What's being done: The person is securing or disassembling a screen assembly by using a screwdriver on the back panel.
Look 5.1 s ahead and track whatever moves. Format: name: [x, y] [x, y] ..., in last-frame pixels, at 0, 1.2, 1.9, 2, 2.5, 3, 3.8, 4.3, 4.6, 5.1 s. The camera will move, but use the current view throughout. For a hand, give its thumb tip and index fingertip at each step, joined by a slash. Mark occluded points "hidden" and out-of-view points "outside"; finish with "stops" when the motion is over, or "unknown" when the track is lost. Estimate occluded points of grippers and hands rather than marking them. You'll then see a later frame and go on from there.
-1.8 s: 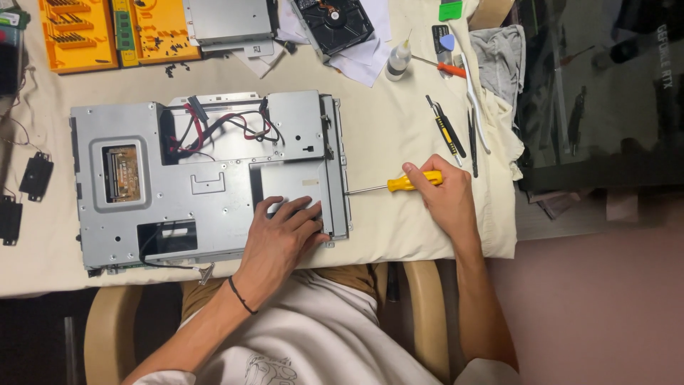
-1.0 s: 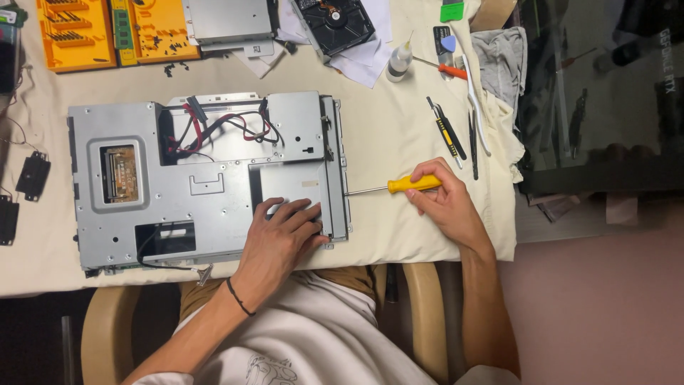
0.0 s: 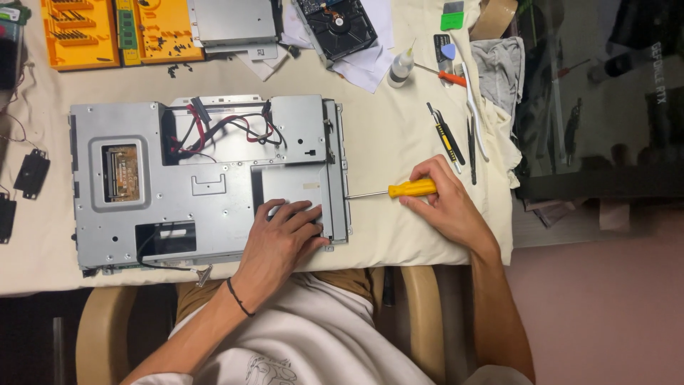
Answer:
right hand: [404, 201]/[410, 180] [412, 184]/[417, 166] [418, 179]/[416, 180] [413, 187]/[417, 168] [411, 189]/[418, 172] [413, 191]/[418, 172] [413, 189]/[419, 182] [415, 194]/[420, 172] [409, 190]/[412, 178] [417, 183]/[418, 184]

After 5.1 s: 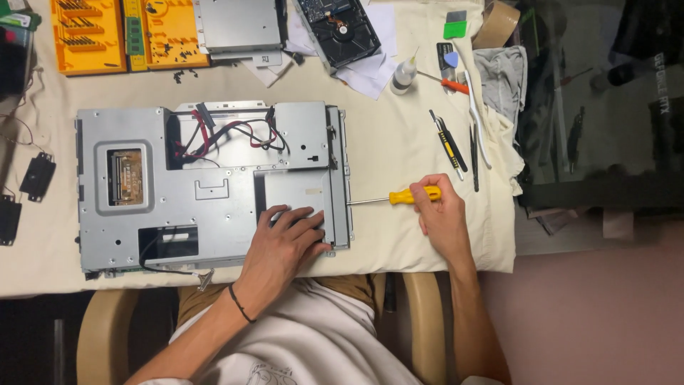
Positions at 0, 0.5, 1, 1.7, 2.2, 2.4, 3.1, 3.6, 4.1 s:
yellow-handled screwdriver: [401, 197] [400, 195] [399, 193] [399, 194] [398, 193] [398, 193] [415, 220] [336, 195] [353, 191]
screen assembly with gray metal back panel: [213, 188] [213, 188] [213, 188] [213, 188] [213, 188] [213, 188] [213, 188] [220, 192] [238, 188]
left hand: [329, 242]/[322, 235] [329, 240]/[322, 234] [328, 240]/[321, 233] [329, 240]/[321, 234] [330, 241]/[322, 234] [330, 241]/[321, 234] [196, 226]/[184, 208] [100, 221]/[84, 203] [98, 226]/[104, 205]
right hand: [417, 187]/[419, 188] [419, 188]/[417, 183] [410, 188]/[416, 177] [406, 187]/[412, 183] [408, 190]/[410, 184] [408, 190]/[410, 186] [407, 186]/[411, 199] [314, 196]/[340, 164] [332, 188]/[355, 157]

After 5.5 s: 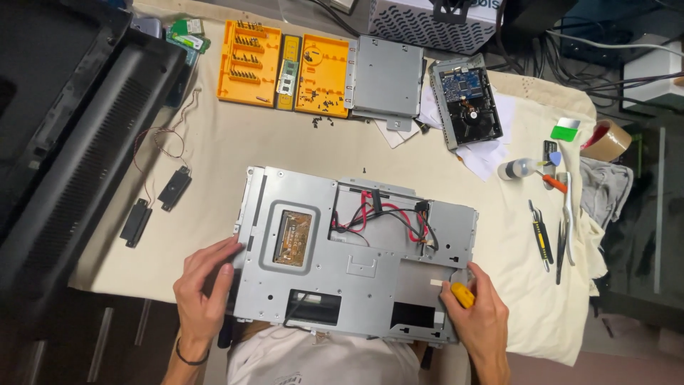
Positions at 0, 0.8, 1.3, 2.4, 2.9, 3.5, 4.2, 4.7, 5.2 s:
yellow-handled screwdriver: [465, 297] [499, 315] [491, 313] [501, 273] [524, 249] [352, 117] [353, 117] [320, 116] [286, 151]
screen assembly with gray metal back panel: [356, 259] [357, 255] [357, 255] [396, 236] stops
small black screw: hidden hidden hidden hidden hidden hidden hidden [264, 125] [221, 171]
left hand: [230, 266]/[239, 246] [354, 168]/[368, 173] [346, 129]/[342, 120] [299, 233]/[291, 192] [249, 219]/[236, 186] [252, 220]/[244, 194] [243, 212]/[247, 200] [240, 214]/[245, 203] [214, 179]/[215, 160]
right hand: [444, 287]/[467, 264] [476, 298]/[497, 287] [469, 296]/[487, 284] [481, 264]/[511, 261] [499, 242]/[516, 228] [366, 112]/[371, 110] [375, 109]/[371, 107] [342, 107]/[337, 106] [312, 136]/[296, 140]

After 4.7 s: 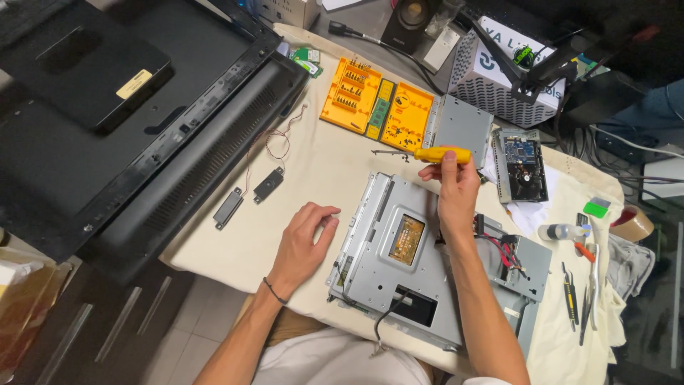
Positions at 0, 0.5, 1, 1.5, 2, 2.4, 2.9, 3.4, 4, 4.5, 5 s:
yellow-handled screwdriver: [425, 155] [390, 177] [385, 179] [382, 186] [384, 196] [384, 218] [334, 216] [316, 178] stops
small black screw: [373, 152] [331, 182] [327, 183] [318, 190] [314, 199] [378, 157] [384, 191] [361, 193] [354, 196] stops
left hand: [335, 222]/[339, 214] [329, 187]/[329, 171] [325, 190]/[323, 175] [327, 193]/[325, 188] [331, 199]/[331, 192] [358, 227]/[358, 202] [318, 235]/[332, 206] [309, 181]/[311, 176] [291, 182]/[312, 177] stops
right hand: [452, 152]/[439, 150] [421, 170]/[398, 170] [418, 172]/[395, 171] [416, 180]/[396, 174] [414, 196]/[402, 183] [384, 241]/[397, 224] [349, 250]/[344, 234] [552, 292]/[553, 291] [557, 302]/[551, 299] [550, 298]/[548, 299] [551, 298]/[548, 299]

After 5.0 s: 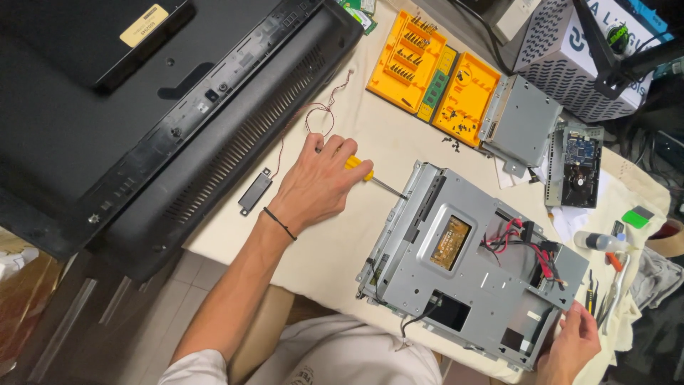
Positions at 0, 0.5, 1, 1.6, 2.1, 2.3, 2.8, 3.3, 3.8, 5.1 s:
left hand: [333, 174]/[357, 170] [359, 172]/[355, 174] [373, 171]/[362, 168] [370, 173]/[361, 169] [370, 174]/[361, 169] [369, 179]/[361, 168] [376, 173]/[367, 165] [375, 172]/[364, 170] [377, 176]/[364, 167] [373, 174]/[369, 163]

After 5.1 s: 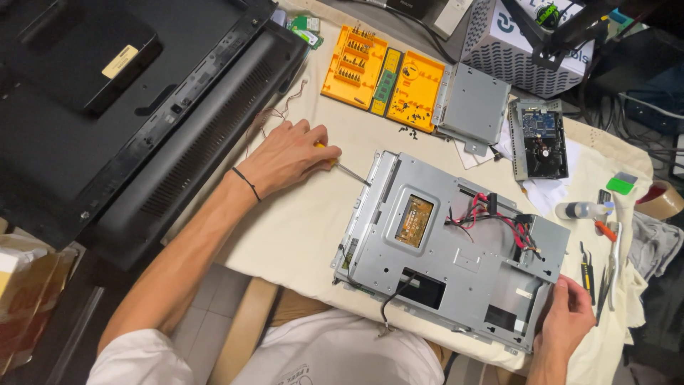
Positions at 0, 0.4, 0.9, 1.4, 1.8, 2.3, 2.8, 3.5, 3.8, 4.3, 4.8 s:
left hand: [332, 165]/[328, 156] [323, 168]/[328, 165] [328, 165]/[328, 157] [330, 166]/[330, 159] [315, 151]/[318, 137] [316, 150]/[321, 138] [329, 150]/[315, 142] [329, 155]/[307, 148] [316, 151]/[312, 146] [320, 148]/[324, 149] [328, 147]/[321, 150]
right hand: [562, 283]/[561, 278] [563, 282]/[563, 278] [565, 282]/[566, 278] [535, 230]/[531, 227] [439, 166]/[434, 163] [530, 232]/[526, 227] [571, 276]/[569, 272] [565, 277]/[562, 273] [563, 276]/[561, 271] [560, 276]/[558, 272] [450, 261]/[458, 240]

